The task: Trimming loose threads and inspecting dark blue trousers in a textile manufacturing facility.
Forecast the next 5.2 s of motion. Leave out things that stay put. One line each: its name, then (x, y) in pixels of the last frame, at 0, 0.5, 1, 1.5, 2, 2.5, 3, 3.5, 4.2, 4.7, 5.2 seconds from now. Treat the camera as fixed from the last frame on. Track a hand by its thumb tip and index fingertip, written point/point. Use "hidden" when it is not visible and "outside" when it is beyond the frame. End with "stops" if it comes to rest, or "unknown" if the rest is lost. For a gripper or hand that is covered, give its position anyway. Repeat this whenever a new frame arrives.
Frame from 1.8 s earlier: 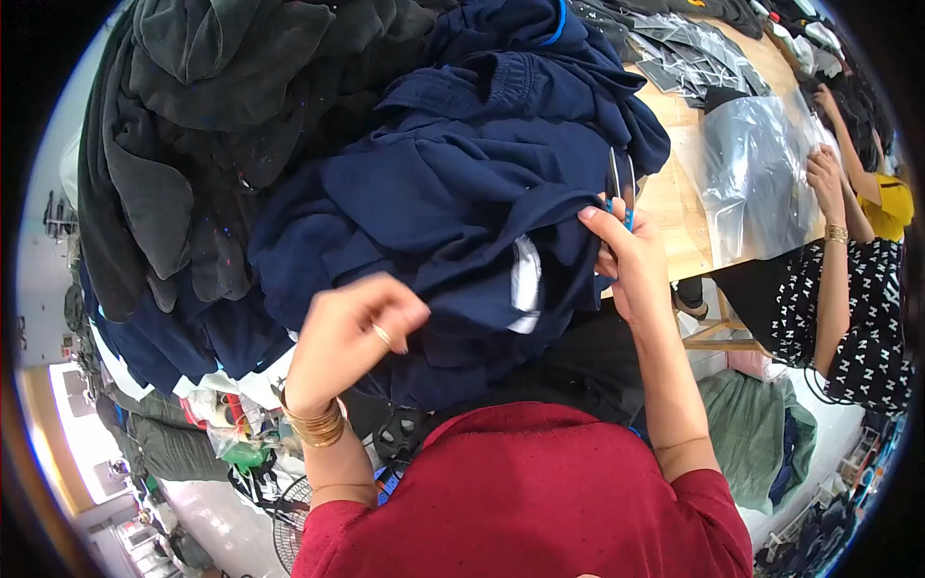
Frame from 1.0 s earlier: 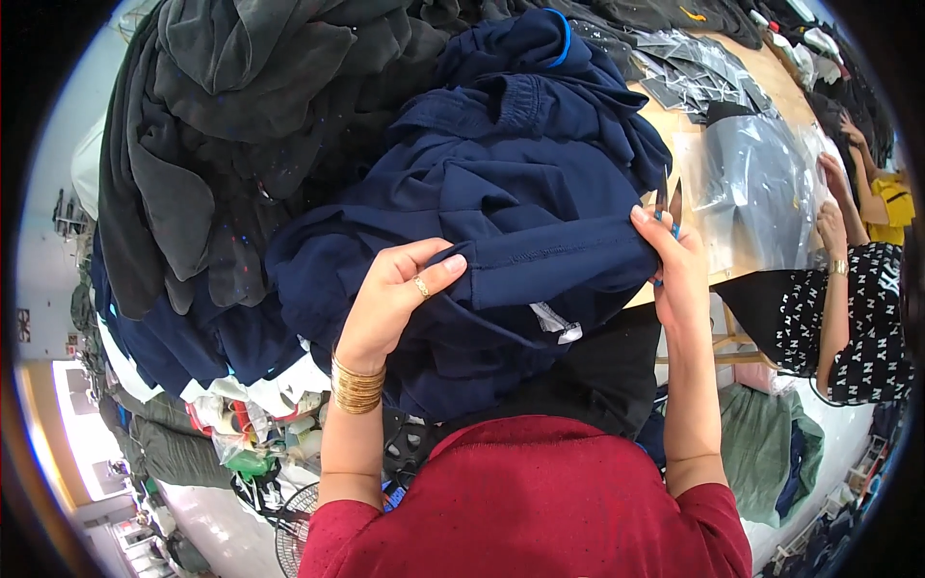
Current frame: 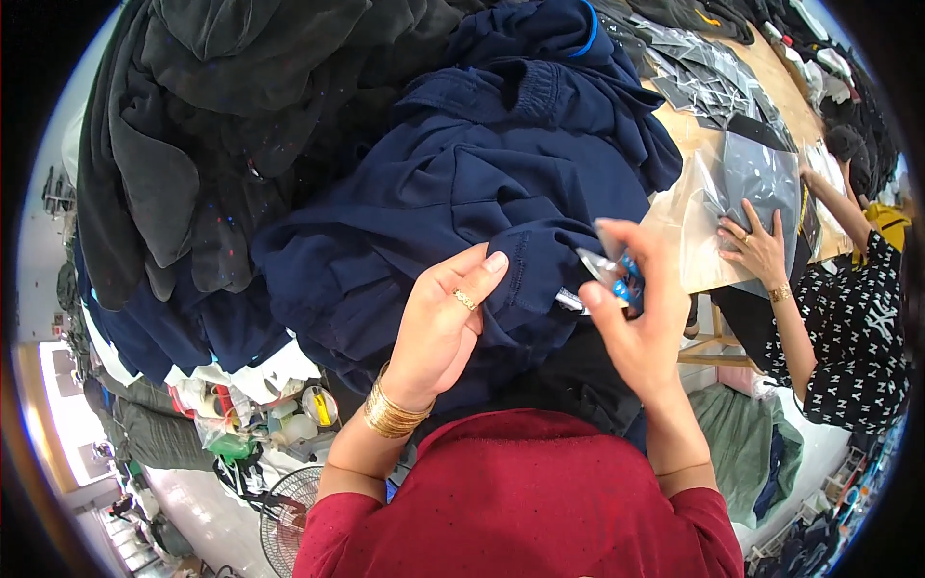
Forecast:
dark blue trousers: (455, 224) (445, 222) (444, 223) (446, 224) (451, 225) (450, 225) (455, 225) (446, 246) (443, 258) (452, 256) (443, 262)
blue-handled thread snips: (611, 276) (580, 284) (574, 283) (589, 275) (616, 321) (612, 324) (643, 306) (630, 230) (633, 250) (600, 377) (566, 314)
left hand: (496, 256)/(531, 244) (507, 267)/(515, 233) (521, 278)/(526, 234) (515, 279)/(524, 237) (525, 286)/(531, 238) (512, 281)/(523, 240) (512, 278)/(525, 235) (362, 330)/(389, 305) (250, 230)/(264, 213) (483, 367)/(483, 304) (488, 343)/(491, 310)
right hand: (580, 283)/(609, 230) (556, 302)/(583, 269) (553, 296)/(580, 267) (566, 287)/(588, 265) (560, 309)/(557, 293) (566, 311)/(560, 264) (598, 311)/(588, 264) (601, 225)/(607, 204) (606, 243)/(607, 228) (566, 371)/(563, 362) (540, 321)/(534, 295)

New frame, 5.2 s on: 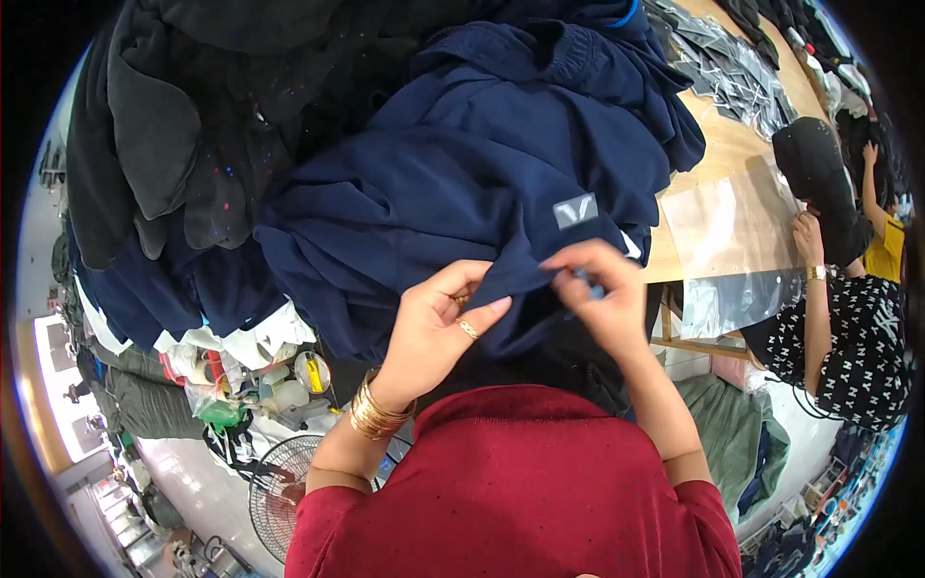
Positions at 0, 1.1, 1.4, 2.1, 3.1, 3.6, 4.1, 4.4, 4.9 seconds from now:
dark blue trousers: (462, 217) (453, 211) (453, 182) (482, 166) (507, 170) (507, 172) (506, 169) (509, 174) (473, 167)
blue-handled thread snips: (585, 282) (595, 206) (648, 182) (656, 248) (619, 256) (626, 256) (620, 255) (619, 260) (621, 245)
left hand: (504, 307)/(509, 272) (553, 283)/(523, 286) (501, 194)/(508, 226) (556, 218)/(548, 167) (575, 239)/(559, 182) (579, 233)/(559, 179) (576, 231)/(549, 172) (577, 233)/(548, 174) (580, 223)/(555, 174)
right hand: (557, 288)/(554, 260) (565, 253)/(555, 239) (588, 160)/(597, 143) (626, 263)/(649, 212) (599, 263)/(627, 243) (606, 265)/(635, 241) (600, 263)/(628, 239) (596, 266)/(627, 244) (598, 254)/(624, 233)

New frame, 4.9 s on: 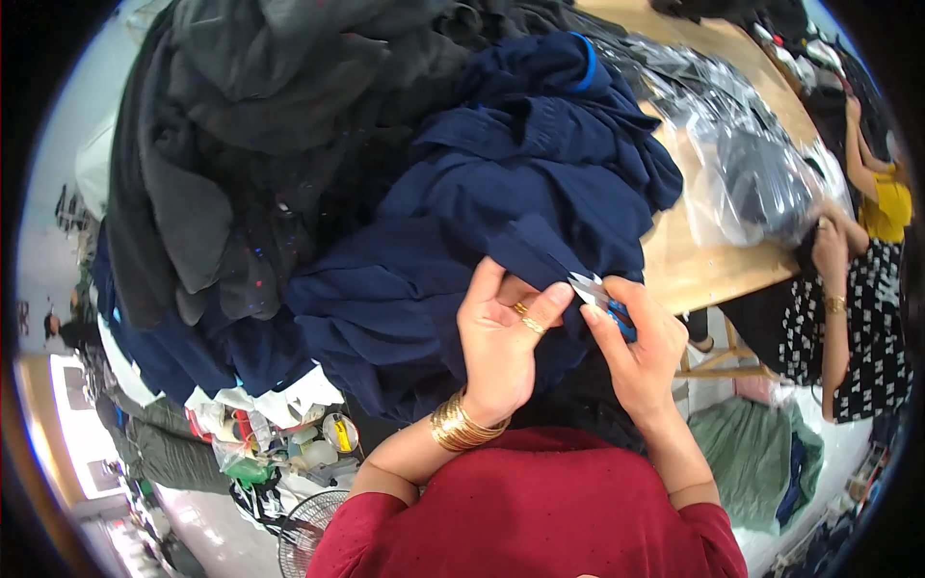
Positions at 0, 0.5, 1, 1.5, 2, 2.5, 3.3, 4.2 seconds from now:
dark blue trousers: (470, 253) (423, 282) (442, 275) (498, 245) stops
blue-handled thread snips: (603, 301) (627, 283) (631, 306) (605, 310) stops
left hand: (562, 288)/(538, 249) (583, 282)/(563, 235) (592, 301)/(574, 252) (565, 295)/(540, 252) unknown
right hand: (583, 311)/(605, 289) (623, 289)/(629, 277) (623, 311)/(634, 293) (587, 318)/(612, 296) (584, 320)/(609, 296) (586, 317)/(609, 295) (583, 316)/(607, 290) (587, 317)/(613, 300)

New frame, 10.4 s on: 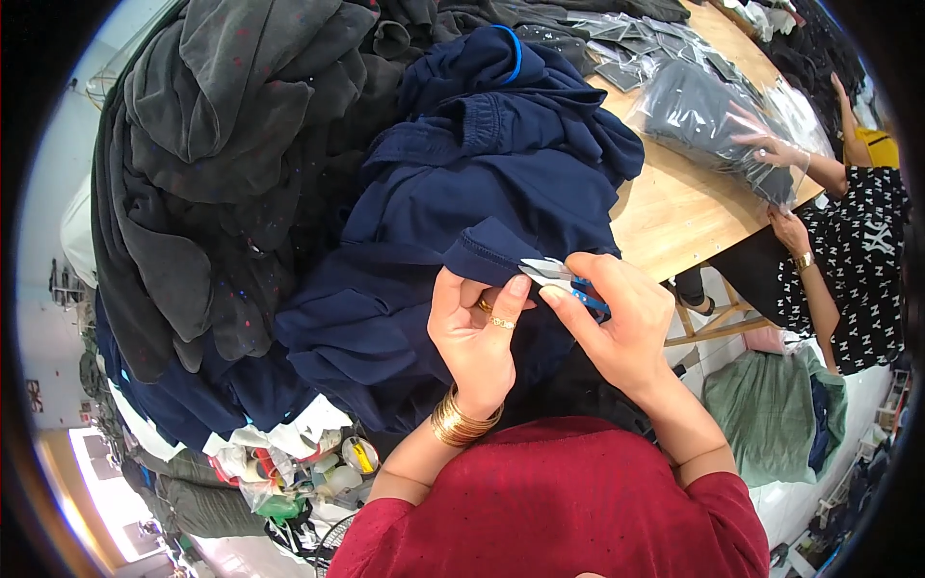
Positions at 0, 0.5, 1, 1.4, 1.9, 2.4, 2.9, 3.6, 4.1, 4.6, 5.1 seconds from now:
dark blue trousers: (445, 253) (447, 252) (445, 278) (448, 279) (443, 288) (448, 283) (444, 283) (461, 278) (452, 268) (455, 296) (421, 317)
blue-handled thread snips: (564, 280) (587, 252) (624, 284) (550, 318) (558, 255) (531, 282) (602, 274) (603, 238) (580, 203) (545, 221) (539, 210)
left hand: (520, 278)/(491, 249) (517, 269)/(484, 234) (436, 269)/(390, 220) (427, 279)/(381, 223) (328, 222)/(306, 187) (322, 288)/(299, 268) unknown
right hand: (551, 289)/(572, 265) (576, 262)/(584, 250) (596, 272)/(599, 263) (524, 331)/(528, 308) (564, 250)/(560, 235) (539, 285)/(528, 268) (595, 278)/(586, 253) (583, 238)/(586, 224) (555, 217)/(555, 214) (523, 248)/(531, 247) (507, 246)/(514, 233)

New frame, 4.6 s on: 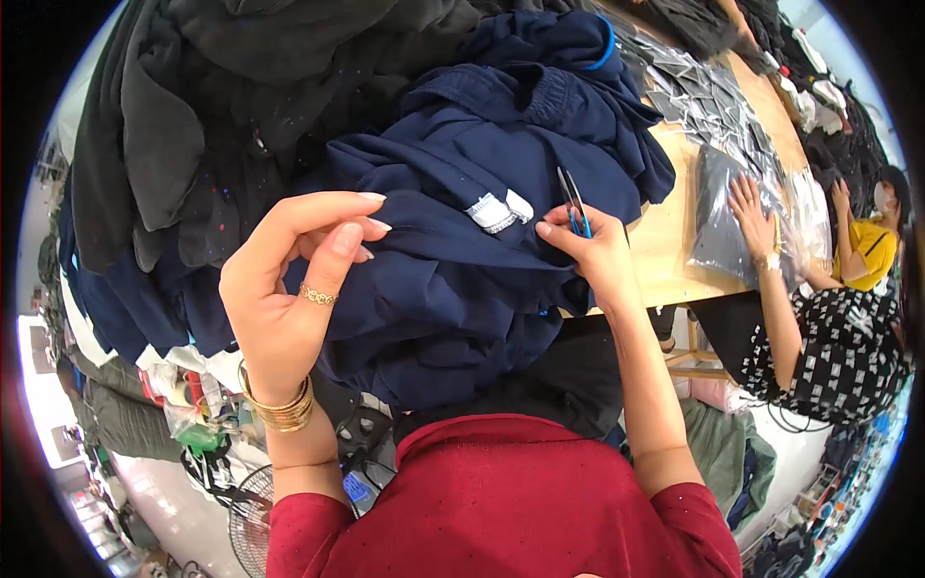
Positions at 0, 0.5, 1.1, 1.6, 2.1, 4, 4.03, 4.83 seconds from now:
dark blue trousers: (455, 253) (423, 265) (433, 251) (446, 232) (488, 209) (494, 219) stops
blue-handled thread snips: (574, 207) (586, 192) (554, 115) (640, 258) (653, 263) (622, 275) (622, 277) (620, 283)
left hand: (354, 227)/(364, 203) (532, 211)/(513, 196) (460, 167)/(480, 178) (576, 244)/(586, 237) (580, 216)/(589, 201) (584, 247)/(575, 225) (583, 248)/(575, 226) (572, 252)/(564, 219)
right hand: (544, 225)/(550, 227) (543, 216)/(552, 206) (544, 135)/(551, 118) (613, 246)/(621, 229) (628, 274)/(653, 247) (609, 276)/(623, 268) (608, 278)/(622, 270) (601, 286)/(623, 271)

